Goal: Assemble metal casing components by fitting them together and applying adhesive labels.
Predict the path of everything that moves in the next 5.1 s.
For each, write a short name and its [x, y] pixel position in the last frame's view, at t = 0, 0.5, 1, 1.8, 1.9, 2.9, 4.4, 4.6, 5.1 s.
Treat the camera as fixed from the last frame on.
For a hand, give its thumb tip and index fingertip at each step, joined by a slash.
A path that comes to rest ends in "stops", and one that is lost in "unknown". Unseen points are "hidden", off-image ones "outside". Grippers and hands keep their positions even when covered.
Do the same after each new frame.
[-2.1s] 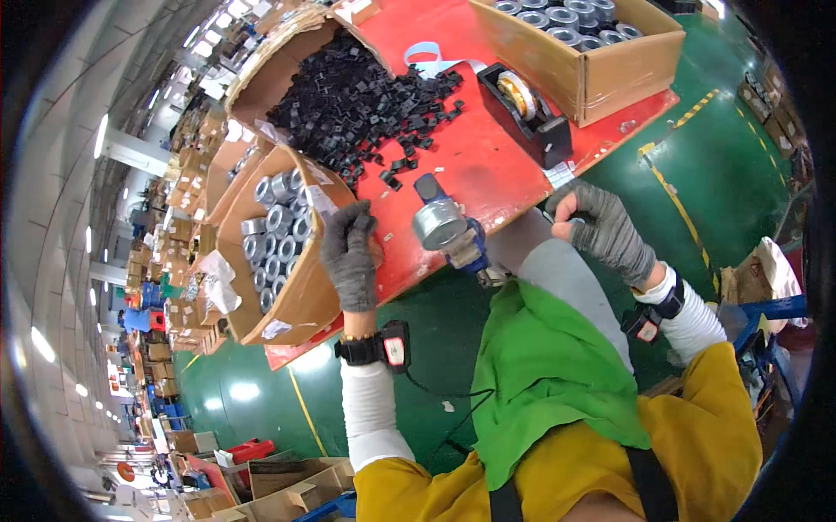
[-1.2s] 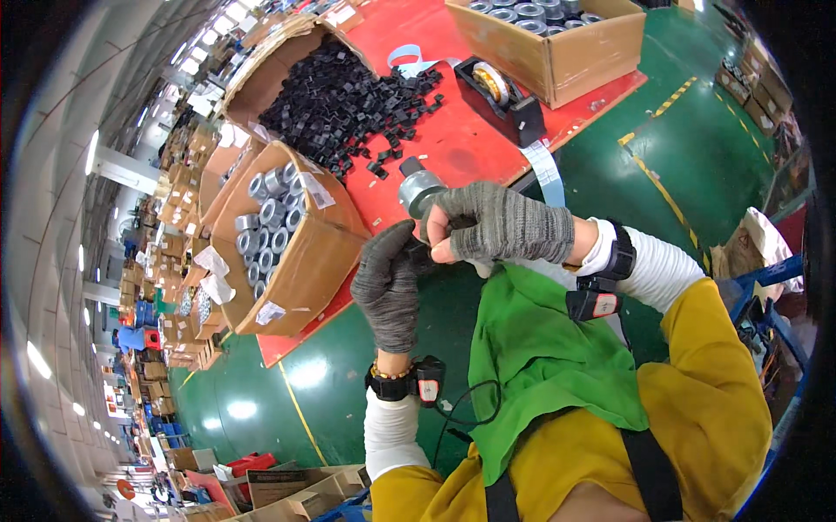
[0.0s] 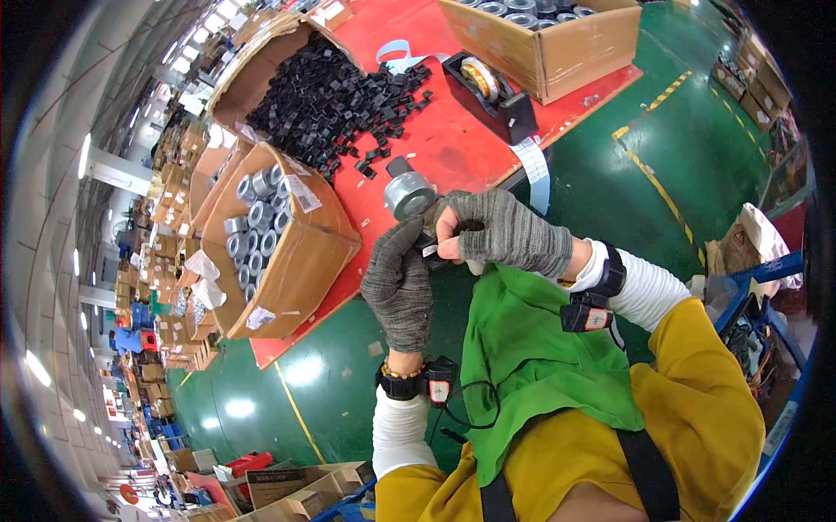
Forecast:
small black plastic clip: [430, 253] [435, 252] [435, 258] [389, 212] [388, 213] [378, 197] stops
strip of clear tape: hidden hidden hidden hidden hidden hidden [576, 180] [544, 199] [441, 256]
left hand: [411, 252]/[410, 228] [420, 249]/[417, 227] [423, 256]/[426, 239] [373, 189]/[372, 180] [372, 189]/[371, 180] [491, 127]/[524, 130] [562, 128]/[564, 121] [474, 139]/[490, 131] [337, 189]/[392, 180]
right hand: [447, 252]/[452, 246] [446, 250]/[448, 230] [463, 265]/[456, 236] [407, 177]/[408, 168] [407, 177]/[408, 168] [503, 96]/[507, 83] [596, 236]/[603, 221] [563, 277]/[558, 256] [487, 305]/[477, 279]

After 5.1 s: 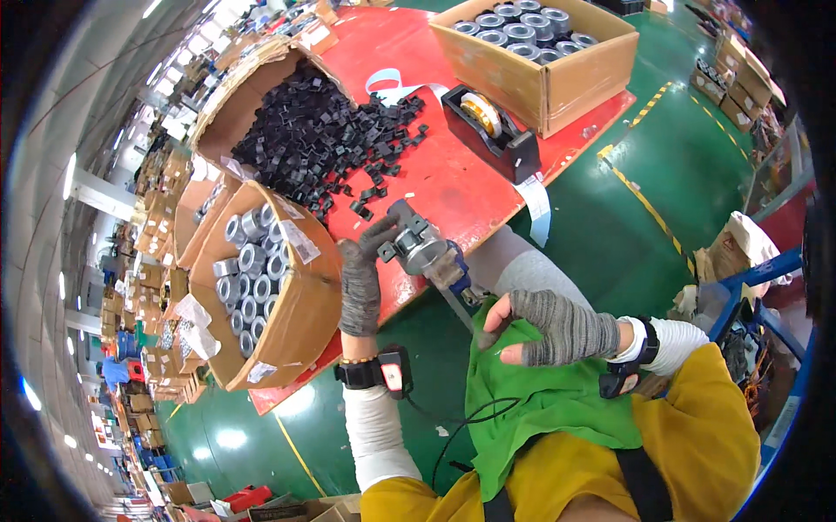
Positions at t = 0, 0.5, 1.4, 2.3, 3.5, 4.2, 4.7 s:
strip of clear tape: [456, 308] [476, 344] hidden hidden hidden hidden hidden
left hand: [341, 238]/[396, 224] [337, 226]/[395, 208] [468, 300]/[472, 307] [381, 245]/[397, 242] [368, 217]/[363, 193] [426, 256]/[410, 220] [416, 242]/[398, 223]
right hand: [507, 357]/[494, 330] [504, 347]/[495, 325] [486, 294]/[483, 284] [464, 239]/[431, 242] [397, 231]/[400, 225] [474, 275]/[465, 260] [475, 310]/[471, 292]

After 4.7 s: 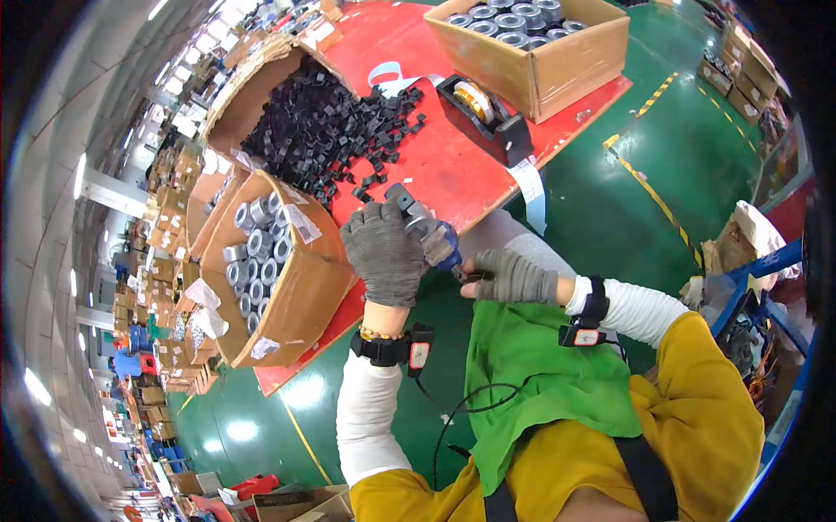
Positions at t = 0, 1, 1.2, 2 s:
round silver metal casing: [410, 226] [551, 11] [544, 44] [548, 40]
left hand: [410, 226]/[393, 208] [278, 255]/[260, 240] [286, 262]/[270, 252] [312, 259]/[304, 243]
right hand: [467, 291]/[465, 274] [548, 8]/[556, 11] [545, 36]/[561, 45] [546, 43]/[552, 37]

